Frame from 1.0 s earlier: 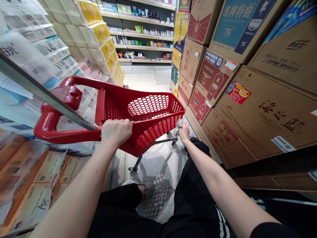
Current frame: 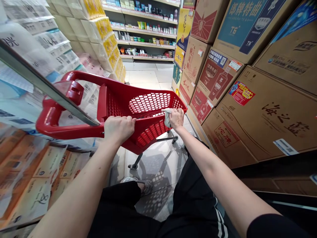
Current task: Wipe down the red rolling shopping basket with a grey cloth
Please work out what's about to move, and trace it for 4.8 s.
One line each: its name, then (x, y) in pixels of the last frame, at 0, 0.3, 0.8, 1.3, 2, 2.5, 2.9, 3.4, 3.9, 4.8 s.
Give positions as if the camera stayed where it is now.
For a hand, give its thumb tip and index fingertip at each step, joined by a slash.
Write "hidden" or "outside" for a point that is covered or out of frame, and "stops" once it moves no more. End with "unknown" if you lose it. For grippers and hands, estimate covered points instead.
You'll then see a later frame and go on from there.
red rolling shopping basket: (138, 114) (138, 114) (136, 113) (136, 111) (138, 111) stops
grey cloth: (168, 118) (142, 123) (163, 118) (134, 122) (162, 116) (135, 119) (165, 114) (140, 116) (168, 116) (143, 132)
left hand: (134, 122)/(129, 125) (135, 122)/(130, 125) (122, 127)/(121, 125) (121, 125)/(121, 124) (117, 124)/(105, 111) (116, 113)/(96, 109) (114, 115)/(95, 112) (118, 114)/(98, 111) (119, 118)/(104, 112) (124, 116)/(112, 111)
right hand: (168, 111)/(168, 112) (141, 116)/(143, 117) (162, 110)/(163, 112) (136, 122)/(138, 117) (162, 115)/(163, 112) (139, 118)/(139, 114) (164, 112)/(163, 109) (145, 116)/(143, 113) (172, 116)/(171, 111) (148, 133)/(142, 129)

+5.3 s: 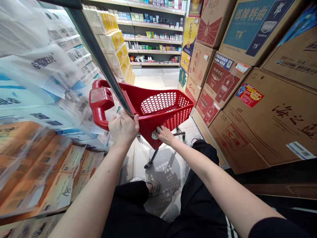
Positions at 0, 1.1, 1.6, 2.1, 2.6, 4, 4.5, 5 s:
red rolling shopping basket: (150, 112) (150, 112) (149, 113) (151, 112) (153, 111) (150, 109) (144, 108) (140, 106)
grey cloth: (155, 134) (168, 116) (163, 114) (163, 116) (151, 117) (164, 122) (161, 127) (158, 130)
left hand: (137, 118)/(127, 114) (130, 118)/(122, 116) (122, 121)/(114, 127) (125, 123)/(120, 128) (135, 121)/(129, 126) (152, 115)/(151, 111) (147, 117)/(146, 115) (146, 115)/(145, 113)
right hand: (157, 134)/(156, 134) (168, 110)/(168, 113) (165, 111)/(165, 113) (163, 112)/(161, 113) (152, 115)/(150, 115) (164, 124)/(163, 116) unknown

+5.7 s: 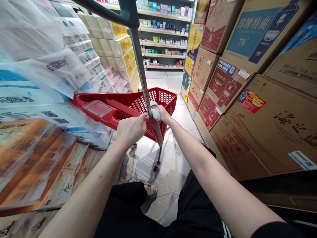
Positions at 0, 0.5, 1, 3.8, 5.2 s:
grey cloth: (155, 112) (156, 118) (163, 110) (171, 115) (166, 110)
left hand: (144, 121)/(145, 115) (145, 121)/(143, 116) (133, 120)/(130, 131) (150, 117)/(149, 127) (149, 117)/(148, 127)
right hand: (150, 105)/(151, 112) (155, 116)/(152, 114) (163, 108)/(161, 110) (169, 117)/(166, 111) (162, 106)/(164, 107)

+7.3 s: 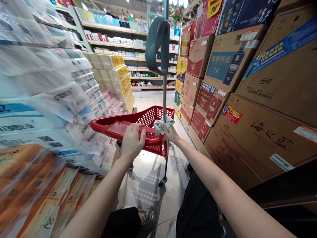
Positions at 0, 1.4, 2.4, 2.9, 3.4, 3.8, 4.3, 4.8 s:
grey cloth: (163, 125) (176, 136) (164, 129) (163, 125) (163, 126) (173, 125) (168, 126) (171, 125)
left hand: (143, 130)/(144, 126) (138, 124)/(137, 130) (143, 121)/(142, 126) (144, 120)/(143, 123) (144, 120)/(144, 124) (145, 121)/(144, 124) (145, 121)/(144, 125) (140, 122)/(141, 125)
right hand: (162, 126)/(158, 123) (176, 138)/(172, 136) (158, 125)/(161, 129) (155, 124)/(158, 127) (155, 125)/(158, 125) (173, 120)/(170, 123) (168, 121)/(169, 123) (167, 117)/(171, 125)

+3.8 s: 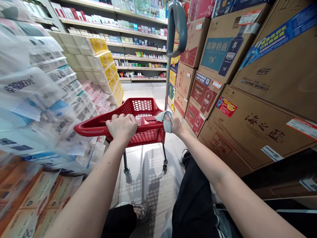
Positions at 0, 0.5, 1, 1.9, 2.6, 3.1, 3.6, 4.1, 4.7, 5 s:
red rolling shopping basket: (136, 122) (138, 123) (138, 124) (134, 127) (129, 126) (130, 128) (132, 127) (134, 127) stops
grey cloth: (165, 120) (160, 122) (164, 120) (157, 125) (148, 123) (144, 119) (146, 124) (142, 123) (153, 119) (151, 117)
left hand: (133, 117)/(133, 120) (133, 117)/(132, 122) (127, 118)/(129, 122) (121, 123)/(119, 127) (125, 120)/(122, 130) (126, 126)/(123, 134) (120, 128)/(116, 136) stops
right hand: (166, 115)/(163, 119) (159, 116)/(161, 118) (159, 112)/(164, 120) (147, 115)/(152, 122) (133, 130)/(132, 119) (136, 110)/(140, 116) (128, 120)/(134, 122) (129, 116)/(134, 121) (146, 110)/(149, 115) (148, 109)/(150, 114)

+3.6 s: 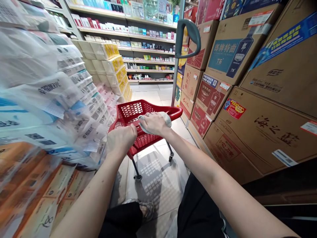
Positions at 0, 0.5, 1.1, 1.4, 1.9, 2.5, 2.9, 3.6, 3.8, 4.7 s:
red rolling shopping basket: (142, 126) (144, 126) (144, 124) (144, 124) (145, 124) (142, 124) (143, 124) (146, 123) stops
grey cloth: (156, 123) (151, 122) (161, 118) (159, 116) (162, 118) (157, 120) (153, 119) (151, 127) (152, 125) (153, 125)
left hand: (132, 125)/(128, 133) (133, 125)/(128, 133) (131, 125)/(127, 132) (131, 124)/(127, 131) (135, 125)/(132, 131) (124, 123)/(124, 131) (124, 123)/(126, 130) (127, 121)/(127, 119) (129, 120)/(130, 119) (134, 119)/(130, 109)
right hand: (140, 118)/(144, 121) (139, 114)/(144, 120) (155, 110)/(157, 114) (157, 109)/(159, 114) (156, 109)/(159, 114) (149, 114)/(152, 117) (141, 115)/(146, 119) (136, 122)/(142, 125) (134, 120)/(142, 124) (161, 96)/(154, 99)

